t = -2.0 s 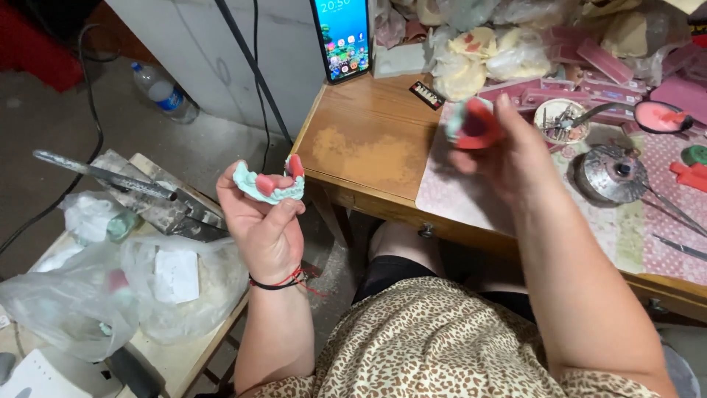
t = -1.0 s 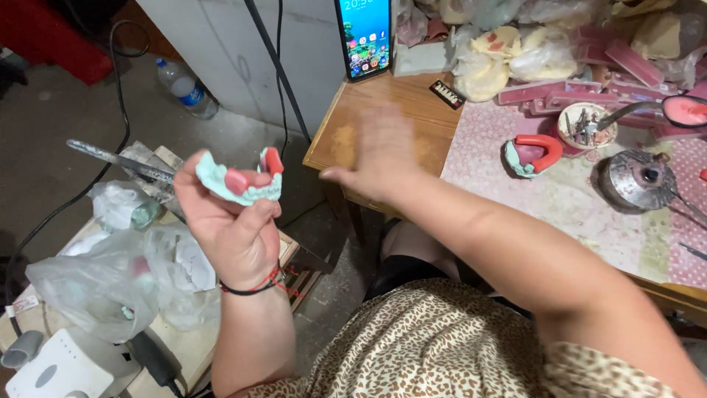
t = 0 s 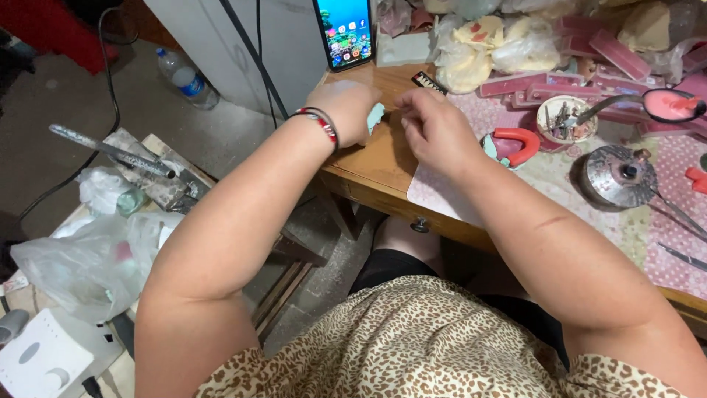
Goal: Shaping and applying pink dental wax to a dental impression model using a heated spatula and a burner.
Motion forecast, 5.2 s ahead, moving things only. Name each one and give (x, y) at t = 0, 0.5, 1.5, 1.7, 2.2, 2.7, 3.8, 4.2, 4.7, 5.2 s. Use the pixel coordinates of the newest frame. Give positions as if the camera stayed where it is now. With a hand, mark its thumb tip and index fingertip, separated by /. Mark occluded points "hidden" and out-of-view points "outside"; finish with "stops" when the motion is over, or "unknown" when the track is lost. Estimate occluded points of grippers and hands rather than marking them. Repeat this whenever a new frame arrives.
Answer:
mint-green U-shaped lower dental model: (374, 116) (359, 126) (359, 127) (359, 129) (358, 129) (359, 128) (359, 126) (360, 132) stops
metal wax spatula: (682, 214) (682, 214) (682, 214) (682, 214) (682, 214) (682, 214) (682, 214) (682, 214) (664, 223) outside
metal ladle of pink wax: (671, 105) (671, 105) (671, 105) (671, 105) (671, 105) (671, 105) (671, 105) (671, 105) (671, 105) (662, 117)
small round cup of metal bits: (566, 121) (566, 121) (566, 121) (566, 121) (566, 121) (566, 121) (566, 121) (566, 121) (566, 121) (573, 139)
left hand: (369, 128)/(368, 114) (326, 133)/(354, 127) (326, 132)/(353, 132) (326, 133)/(352, 132) (325, 134)/(351, 133) (324, 133)/(350, 131) (329, 136)/(355, 130) (467, 183)/(460, 124) (555, 194)/(550, 100) (552, 171)/(594, 105)
right hand: (407, 123)/(397, 105) (401, 129)/(373, 118) (406, 133)/(369, 125) (406, 133)/(369, 127) (406, 134)/(369, 129) (403, 133)/(369, 122) (411, 137)/(374, 118) (506, 228)/(496, 213) (686, 241)/(690, 238) outside

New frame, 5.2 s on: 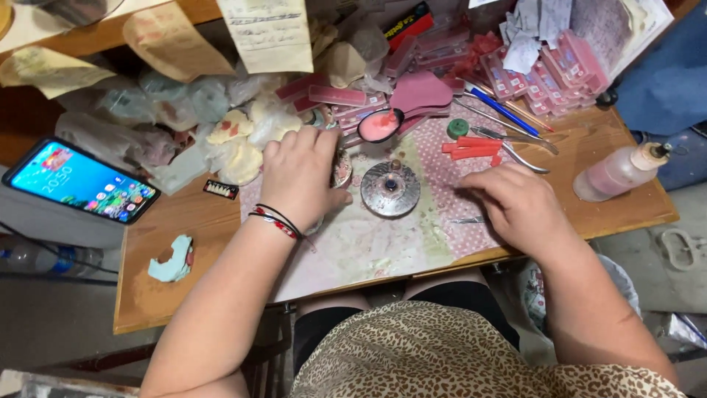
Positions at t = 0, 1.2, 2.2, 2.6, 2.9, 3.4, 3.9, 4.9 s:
upper dental model with red wax rim: (300, 210) (300, 210) (300, 210) (300, 210) (300, 210) (300, 210) (300, 214) (348, 240)
metal wax spatula: (470, 193) (413, 191) (397, 236) (428, 208) (508, 216) hidden hidden (398, 226)
round metal alcohol burner: (390, 189) (389, 166) stops
small round cup of metal bits: (341, 168) (335, 170) (324, 163) stops
left hand: (342, 201)/(333, 139) (338, 203)/(339, 141) (343, 249)/(278, 189) (343, 246)/(278, 187) (341, 245)/(278, 190) (341, 243)/(272, 193) (325, 225)/(264, 185) (349, 271)/(318, 213)
right hand: (476, 186)/(462, 183) (390, 196)/(422, 167) (378, 288)/(393, 251) (385, 270)/(420, 215) (436, 271)/(497, 211) (661, 282)/(689, 274) unknown

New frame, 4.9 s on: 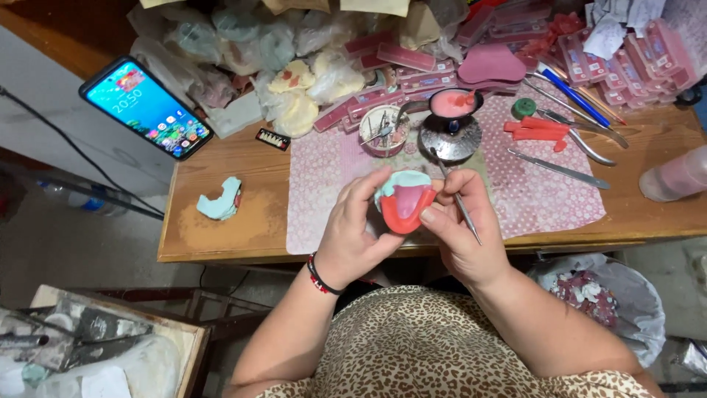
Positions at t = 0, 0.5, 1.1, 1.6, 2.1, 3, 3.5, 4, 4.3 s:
upper dental model with red wax rim: (405, 201) (345, 171) (376, 133) (385, 144) (388, 145) (390, 146) (404, 168) (428, 197) (408, 163)
metal wax spatula: (456, 197) (502, 159) (516, 135) (515, 133) stops
left hand: (402, 233)/(383, 168) (370, 200)/(323, 142) (381, 161)/(353, 99) (379, 172)/(365, 113) (382, 168)/(380, 115) (380, 170)/(385, 117) (395, 189)/(404, 137) (409, 215)/(441, 166) (400, 193)/(409, 132)
right hand: (425, 212)/(449, 192) (486, 148)/(476, 137) (519, 119)/(496, 125) (528, 122)/(503, 123) (531, 124)/(503, 124) (525, 127)/(500, 126) (523, 127)/(499, 125) (522, 127)/(501, 123) (520, 126)/(497, 119)

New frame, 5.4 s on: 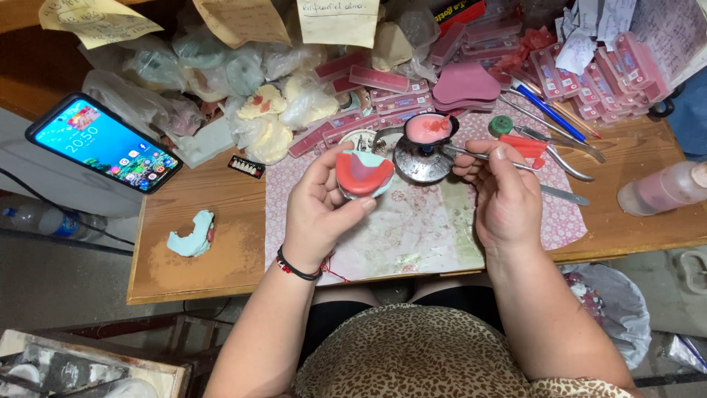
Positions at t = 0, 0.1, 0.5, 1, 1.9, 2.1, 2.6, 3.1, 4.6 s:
metal wax spatula: (489, 158) (488, 158) (490, 158) (490, 159) (489, 158) (489, 157) (491, 157) (491, 157) (508, 160)
left hand: (370, 203)/(348, 147) (368, 199)/(350, 150) (371, 200)/(342, 157) (377, 202)/(330, 159) (365, 196)/(336, 139) (365, 197)/(335, 139) (367, 198)/(346, 148) (362, 196)/(338, 146) (365, 200)/(343, 148)
right hand: (498, 151)/(474, 143) (498, 151)/(475, 143) (498, 152)/(474, 144) (498, 153)/(475, 145) (500, 151)/(477, 144) (499, 151)/(478, 144) (501, 150)/(478, 144) (499, 150)/(477, 144) (515, 153)/(491, 148)

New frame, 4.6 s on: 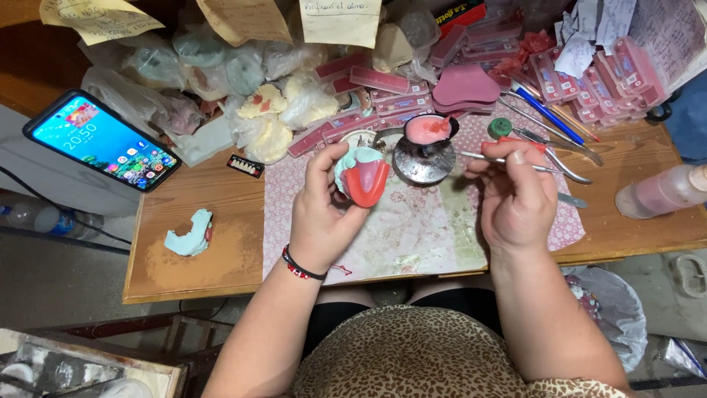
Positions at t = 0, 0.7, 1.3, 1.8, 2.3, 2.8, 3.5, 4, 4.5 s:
upper dental model with red wax rim: (362, 177) (369, 181) (367, 180) (367, 181) (389, 203) (390, 202) (381, 188) (390, 213) (393, 221)
metal wax spatula: (508, 163) (487, 152) (484, 153) (485, 154) (460, 190) (459, 191) (466, 183) (448, 190) (450, 195)
left hand: (366, 200)/(345, 148) (369, 204)/(353, 153) (368, 203)/(354, 149) (368, 205)/(356, 151) (369, 219)/(396, 172) (369, 219)/(394, 166) (385, 222)/(370, 163) (398, 256)/(377, 175) (398, 234)/(391, 203)
right hand: (515, 155)/(492, 151) (505, 149)/(485, 142) (503, 150)/(483, 145) (504, 152)/(483, 146) (469, 185)/(455, 183) (470, 185)/(458, 182) (454, 221)/(461, 195) (406, 238)/(445, 196) (407, 243)/(444, 198)

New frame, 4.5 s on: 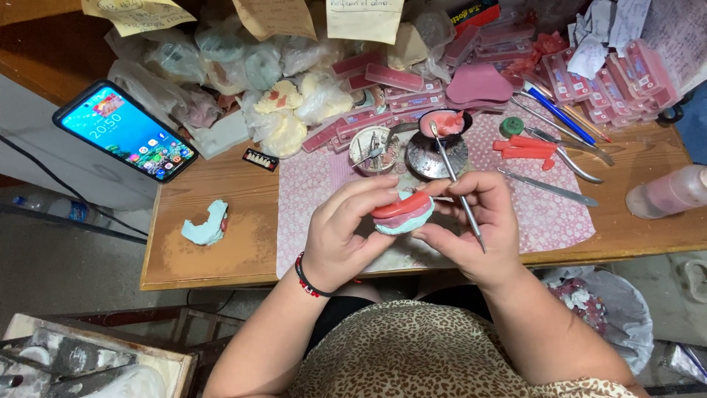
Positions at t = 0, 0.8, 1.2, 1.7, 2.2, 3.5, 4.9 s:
upper dental model with red wax rim: (402, 211) (388, 205) (387, 185) (392, 189) (390, 193) (389, 190) (392, 197)
metal wax spatula: (458, 188) (494, 180) (502, 141) (500, 143) (451, 189) (505, 141) (488, 179)
left hand: (407, 225)/(401, 193) (389, 214)/(385, 189) (394, 199)/(382, 169) (396, 202)/(387, 175) (395, 203)/(389, 178) (392, 203)/(383, 176) (394, 213)/(385, 180)
right hand: (415, 234)/(453, 190) (473, 187)/(484, 161) (511, 139)/(500, 131) (506, 144)/(499, 137) (459, 190)/(447, 185) (514, 142)/(503, 136) (500, 181)/(487, 173)

